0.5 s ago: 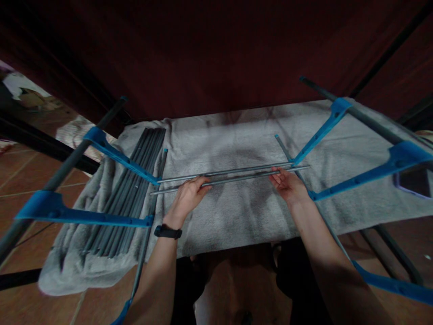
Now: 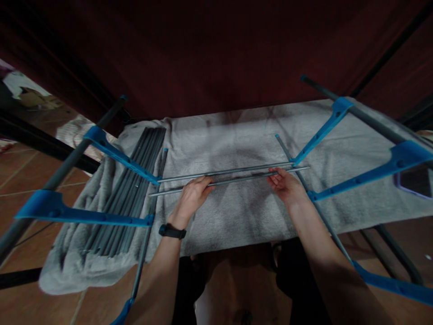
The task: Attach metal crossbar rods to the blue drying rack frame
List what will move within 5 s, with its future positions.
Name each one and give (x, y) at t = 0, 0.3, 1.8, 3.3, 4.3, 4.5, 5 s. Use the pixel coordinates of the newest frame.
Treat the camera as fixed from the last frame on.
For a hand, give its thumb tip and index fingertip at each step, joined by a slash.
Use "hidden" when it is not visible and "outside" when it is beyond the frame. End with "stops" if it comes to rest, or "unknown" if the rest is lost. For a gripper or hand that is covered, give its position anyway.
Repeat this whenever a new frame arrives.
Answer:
thin gray metal rod: (229, 181) (228, 181) (231, 182) (225, 185) (220, 188) (226, 183) (240, 179)
left hand: (213, 187)/(214, 185) (213, 188)/(214, 184) (212, 188)/(215, 186) (211, 191)/(211, 189) (218, 192)/(220, 188) (209, 190)/(213, 188) (200, 186)/(201, 186)
right hand: (276, 171)/(278, 169) (275, 172)/(277, 169) (286, 172)/(288, 169) (305, 173)/(302, 167) (272, 172)/(275, 168) (280, 170)/(282, 167) (296, 170)/(297, 167)

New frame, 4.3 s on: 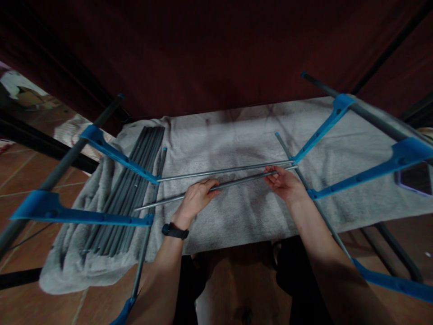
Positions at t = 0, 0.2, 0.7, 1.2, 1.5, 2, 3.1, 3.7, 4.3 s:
thin gray metal rod: (219, 187) (226, 182) (240, 178) (243, 176) (247, 177) (249, 180) (232, 181) stops
left hand: (218, 191)/(219, 187) (209, 189)/(213, 186) (199, 185)/(200, 185) (201, 186)/(203, 184) (206, 188)/(207, 186) (207, 189)/(208, 188) (215, 187)/(216, 185) stops
right hand: (272, 170)/(274, 167) (279, 169)/(282, 166) (296, 169)/(297, 165) (285, 168)/(287, 164) (280, 167)/(283, 163) (277, 166)/(280, 163) stops

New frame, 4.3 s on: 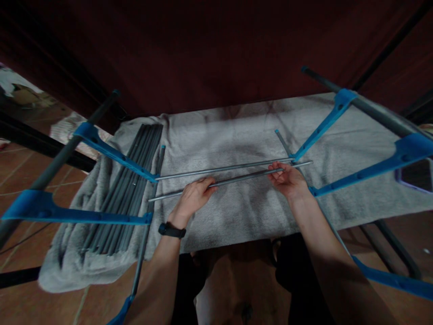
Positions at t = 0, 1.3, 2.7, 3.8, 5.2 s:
left hand: (215, 188)/(216, 186) (211, 190)/(213, 186) (208, 188)/(207, 189) (210, 188)/(213, 184) (200, 187)/(201, 186)
right hand: (277, 167)/(280, 162) (286, 166)/(288, 161) (310, 166)/(306, 162) (262, 173)/(264, 168) (270, 168)/(273, 166)

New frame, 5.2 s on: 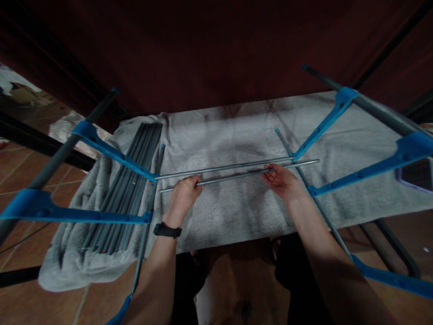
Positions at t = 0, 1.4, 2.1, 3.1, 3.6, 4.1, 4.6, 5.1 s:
thin gray metal rod: (239, 176) (226, 179) (222, 182) (219, 181) stops
left hand: (200, 186)/(201, 185) (213, 186)/(213, 182) (213, 187)/(214, 184) (210, 186)/(210, 184) (212, 187)/(213, 184) stops
right hand: (270, 167)/(273, 165) (281, 165)/(283, 162) (282, 165)/(285, 161) (298, 165)/(298, 160) (293, 165)/(295, 160) (291, 164)/(294, 160) (286, 164)/(289, 160) (283, 164)/(286, 160)

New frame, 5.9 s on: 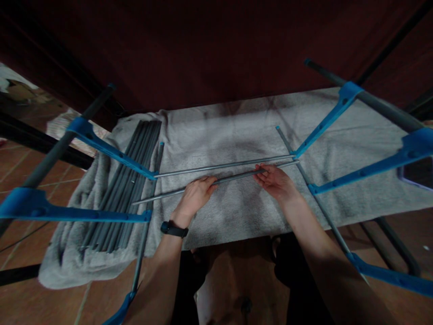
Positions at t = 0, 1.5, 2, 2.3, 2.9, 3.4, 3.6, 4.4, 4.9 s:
thin gray metal rod: (219, 181) (233, 177) (234, 177) (234, 178) (234, 178) (231, 179) (229, 179) (216, 177) (216, 180)
left hand: (215, 186)/(217, 182) (206, 186)/(215, 182) (208, 185)/(215, 183) (209, 185)/(215, 184) (210, 185)/(216, 183) (218, 187)/(225, 183) (218, 186)/(226, 181) (211, 181)/(218, 176) (209, 185)/(216, 180)

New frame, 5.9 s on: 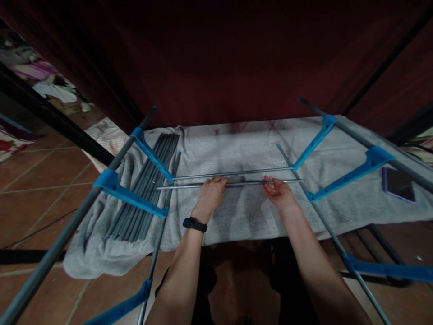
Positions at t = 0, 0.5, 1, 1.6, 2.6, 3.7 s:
thin gray metal rod: (230, 184) (237, 187) (239, 186) (237, 185) (224, 183) (222, 183)
left hand: (223, 186)/(228, 185) (230, 192)/(237, 188) (231, 191)/(236, 188) (229, 189)/(236, 184) (229, 185)/(230, 181) (226, 185)/(226, 184)
right hand: (271, 181)/(274, 178) (278, 181)/(278, 178) (275, 179)/(275, 174) (274, 175)/(274, 173) (288, 174)/(289, 170) (294, 173)/(293, 171)

